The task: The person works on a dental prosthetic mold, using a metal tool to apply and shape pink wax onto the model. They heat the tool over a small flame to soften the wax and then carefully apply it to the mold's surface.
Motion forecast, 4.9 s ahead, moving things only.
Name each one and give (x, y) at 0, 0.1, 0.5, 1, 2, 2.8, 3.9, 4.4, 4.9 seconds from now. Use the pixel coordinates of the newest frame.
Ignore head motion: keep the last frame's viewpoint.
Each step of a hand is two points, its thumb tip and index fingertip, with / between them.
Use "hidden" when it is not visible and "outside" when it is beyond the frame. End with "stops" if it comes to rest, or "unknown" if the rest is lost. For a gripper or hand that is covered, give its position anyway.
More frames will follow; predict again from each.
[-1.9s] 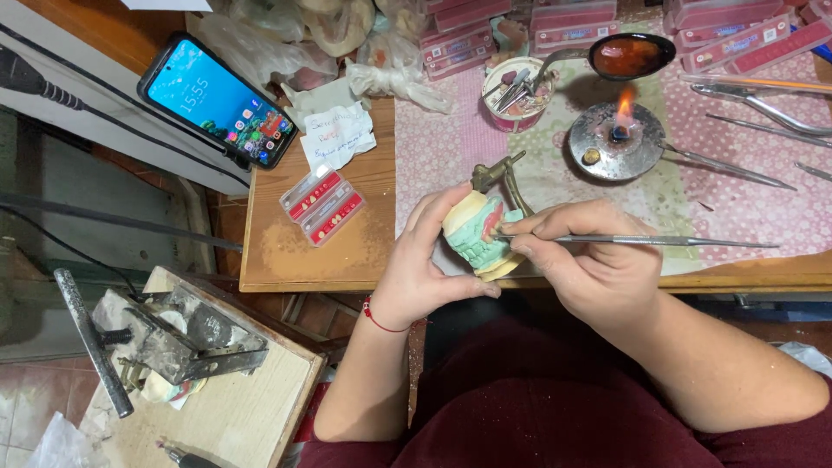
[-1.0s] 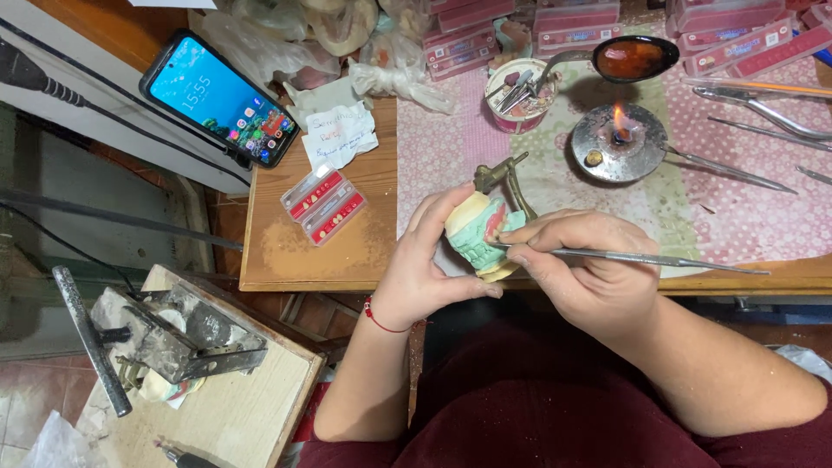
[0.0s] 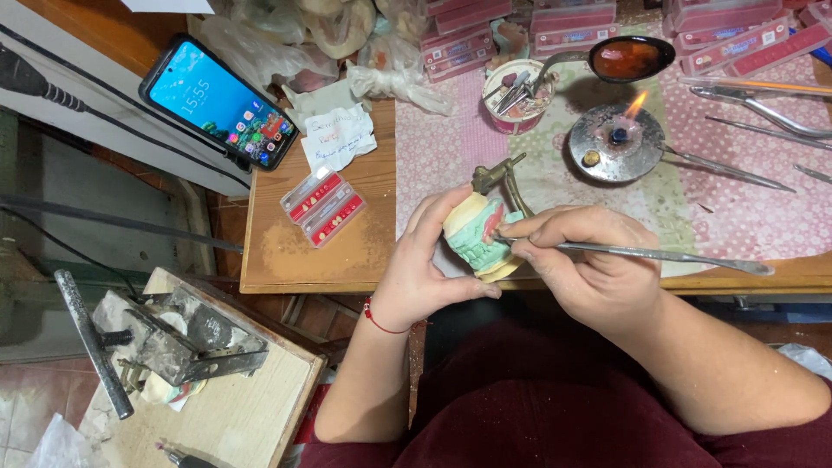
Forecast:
green and yellow dental model on articulator: (484, 234) (484, 234) (484, 233) (487, 233) (490, 233) (515, 230) (521, 222) (525, 223) (510, 220)
metal wax spatula: (634, 252) (632, 248) (636, 229) (635, 190) (790, 116) outside (690, 222) (823, 279) (824, 176)
left hand: (496, 294)/(470, 191) (496, 294)/(470, 192) (498, 295)/(470, 191) (497, 296)/(470, 192) (499, 294)/(470, 190) (516, 279)/(493, 187) (532, 278)/(498, 181) (530, 278)/(504, 178) (512, 275)/(473, 187)
right hand: (519, 244)/(534, 240) (519, 244)/(533, 238) (527, 240)/(535, 236) (534, 223)/(550, 217) (656, 126)/(705, 123) (693, 7)/outside (609, 225)/(649, 217) (753, 207)/(745, 199) (817, 181)/outside

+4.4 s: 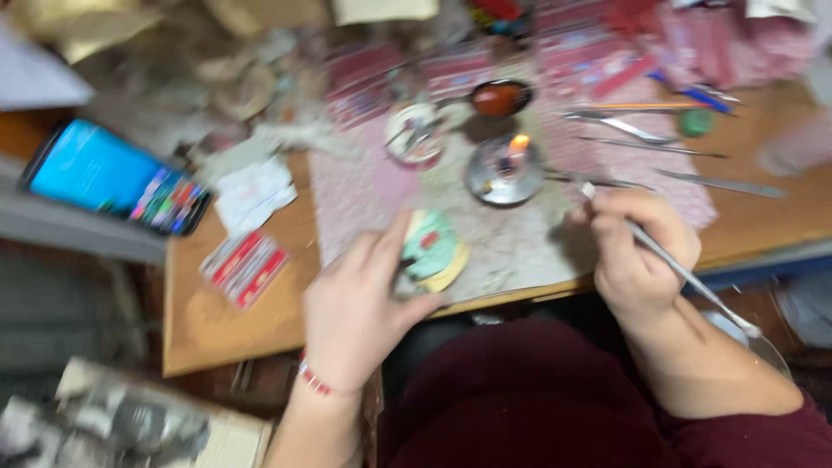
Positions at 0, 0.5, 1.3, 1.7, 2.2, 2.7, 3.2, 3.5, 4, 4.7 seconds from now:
green and yellow dental model on articulator: (432, 251) (420, 249) (436, 247) (443, 259) (441, 266) (437, 253) (433, 248) (433, 246) (427, 239) (426, 239)
metal wax spatula: (670, 260) (668, 172) (648, 162) (648, 162) (648, 162) (648, 162) (655, 156) (681, 178) (558, 241) (554, 244)
plastic squeeze-bottle alcohol torch: (796, 143) (796, 143) (617, 210) (519, 254) (567, 244) (829, 127) outside outside hidden hidden
left hand: (447, 301)/(404, 213) (433, 300)/(380, 225) (422, 305)/(418, 206) (419, 313)/(431, 217) (425, 328)/(433, 221) (445, 306)/(400, 225) (447, 299)/(393, 230) (446, 292)/(390, 230) (441, 278)/(387, 224) (442, 275)/(388, 222)
right hand: (605, 210)/(601, 204) (662, 177)/(687, 168) (587, 247)/(620, 181) (503, 298)/(510, 225) (549, 282)/(573, 208) (791, 138)/outside (704, 173)/(698, 163) (703, 172)/(710, 149) (480, 236)/(500, 230) (468, 235)/(480, 232)

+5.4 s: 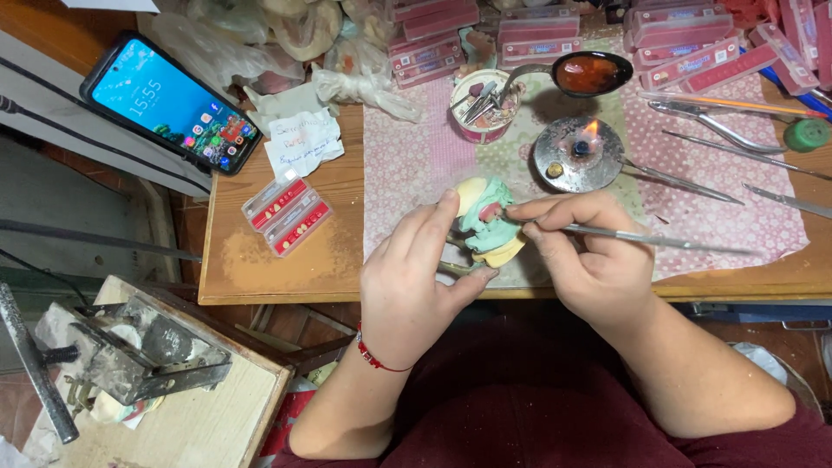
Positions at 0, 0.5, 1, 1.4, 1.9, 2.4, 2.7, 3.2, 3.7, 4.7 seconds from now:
metal wax spatula: (630, 235) (629, 234) (634, 244) (624, 260) (628, 248) (635, 225) (640, 219) (638, 234) stops
right hand: (532, 223)/(546, 225) (530, 221)/(538, 224) (538, 223)/(546, 225) (533, 221)/(540, 230) (539, 216)/(545, 226) (533, 217)/(548, 217) (543, 212)/(559, 212) (539, 213)/(549, 218) (543, 215)/(551, 219) (536, 225)/(561, 222)

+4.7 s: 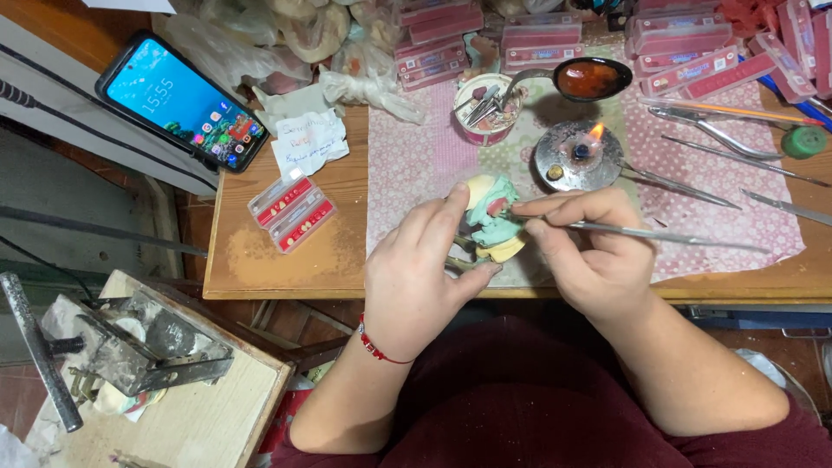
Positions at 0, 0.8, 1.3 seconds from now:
metal wax spatula: (637, 233) (634, 247) (617, 271)
right hand: (535, 223)/(560, 221) (533, 228)/(555, 229) (528, 230)/(533, 239)

